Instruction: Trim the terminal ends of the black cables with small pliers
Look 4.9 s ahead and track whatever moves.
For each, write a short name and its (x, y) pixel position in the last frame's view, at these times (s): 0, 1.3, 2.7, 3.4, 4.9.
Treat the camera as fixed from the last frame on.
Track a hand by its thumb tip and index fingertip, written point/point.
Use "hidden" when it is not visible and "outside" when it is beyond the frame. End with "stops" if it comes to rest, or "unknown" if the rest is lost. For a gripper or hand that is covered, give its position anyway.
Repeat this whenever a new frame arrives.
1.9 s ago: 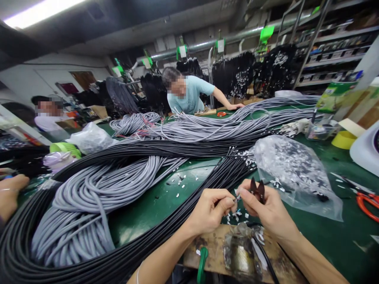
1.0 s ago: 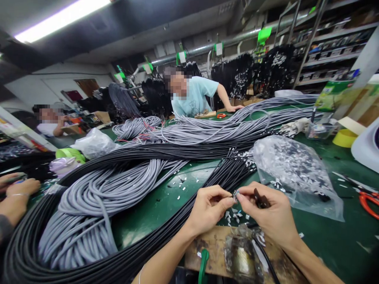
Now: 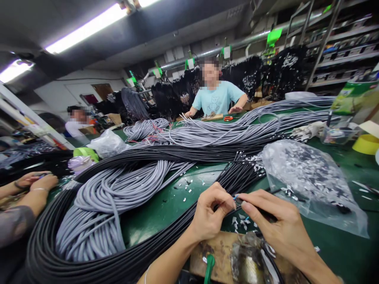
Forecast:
small dark cutting pliers: (265, 214) (261, 201) (269, 207) (258, 216) (267, 214)
black cable with colored wire ends: (233, 199) (239, 210) (238, 200) (238, 200) (233, 205)
left hand: (233, 204)/(233, 210) (244, 209)/(241, 219) (240, 200)/(238, 207) (238, 197)/(238, 209) (225, 206)/(228, 221)
right hand: (245, 204)/(237, 199) (243, 208)/(246, 215) (247, 199)/(242, 201) (248, 208)/(241, 203) (245, 206)/(234, 203)

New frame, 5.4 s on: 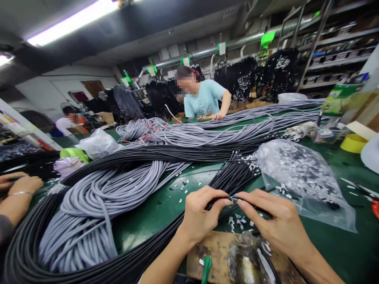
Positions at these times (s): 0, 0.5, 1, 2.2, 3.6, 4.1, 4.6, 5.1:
small dark cutting pliers: (262, 211) (261, 204) (265, 204) (270, 197) (277, 206) (273, 206) (264, 211) (268, 211)
black cable with colored wire ends: (229, 198) (235, 207) (236, 208) (240, 201) (234, 195) (234, 195) (234, 196) (235, 200)
left hand: (227, 199)/(229, 198) (236, 203)/(232, 218) (238, 204)/(232, 221) (242, 205)/(239, 206) (235, 199)/(234, 201) (234, 199)/(233, 200) (237, 201)/(232, 205) (238, 203)/(234, 208)
right hand: (242, 205)/(234, 198) (241, 206)/(236, 201) (238, 209)/(239, 210) (247, 197)/(251, 202) (251, 197)/(248, 196) (250, 199)/(248, 197) (244, 203)/(241, 200) (252, 201)/(243, 198)

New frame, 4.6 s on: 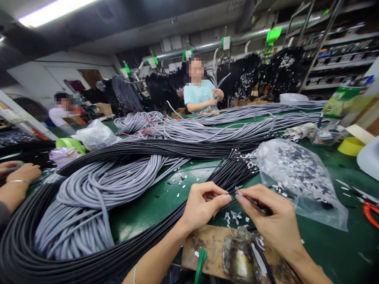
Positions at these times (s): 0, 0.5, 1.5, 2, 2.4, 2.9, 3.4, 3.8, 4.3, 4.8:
small dark cutting pliers: (261, 207) (264, 208) (268, 202) (270, 209) (265, 208) (265, 206) (261, 206) (263, 207) (261, 202) (262, 213)
left hand: (234, 197)/(229, 201) (235, 199)/(231, 204) (233, 201)/(230, 203) (231, 198)/(229, 200) (231, 198)/(229, 200) (231, 199)/(229, 200) (232, 198)/(229, 199) (231, 200)/(231, 204) (236, 201)/(241, 190) (231, 204)/(229, 199)
right hand: (241, 199)/(238, 197) (249, 198)/(240, 194) (245, 195)/(241, 193) (248, 198)/(244, 199) (245, 198)/(241, 198) (244, 196)/(241, 199) (242, 199)/(239, 198) (240, 200)/(243, 207) (238, 200)/(236, 208) (242, 205)/(239, 195)

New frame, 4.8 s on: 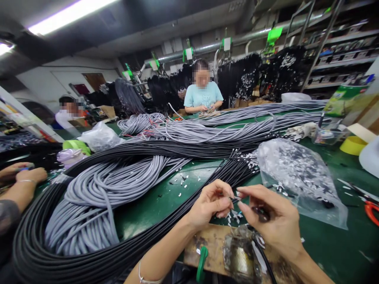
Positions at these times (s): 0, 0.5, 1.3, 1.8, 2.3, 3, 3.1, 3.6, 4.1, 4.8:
small dark cutting pliers: (262, 211) (265, 203) (241, 196) (239, 195) (247, 197) (259, 196) (274, 196) (259, 198) outside outside
black cable with colored wire ends: (233, 198) (228, 191) (228, 190) (228, 191) (229, 192) (234, 195) (232, 193) (235, 203) outside outside
left hand: (231, 202)/(229, 198) (229, 193)/(228, 193) (226, 188)/(229, 202) (228, 189)/(230, 203) (229, 189)/(230, 203) (234, 193)/(233, 206) (232, 190)/(231, 205) (243, 208)/(236, 213) outside outside
right hand: (242, 203)/(239, 193) (245, 196)/(246, 188) (238, 197)/(238, 189) (239, 198)/(237, 187) (244, 197)/(241, 192) (242, 193)/(240, 200) (247, 191)/(247, 194) (239, 206)/(242, 210) outside outside

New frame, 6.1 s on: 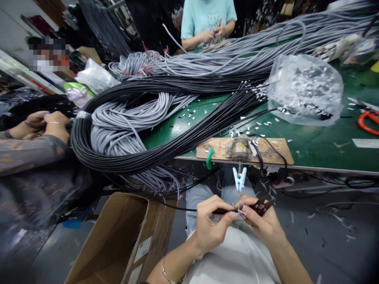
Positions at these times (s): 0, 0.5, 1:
black cable with colored wire ends: (233, 211) (210, 197) (202, 188)
left hand: (237, 213)/(235, 214) (222, 191)/(226, 188) (234, 128)/(235, 122)

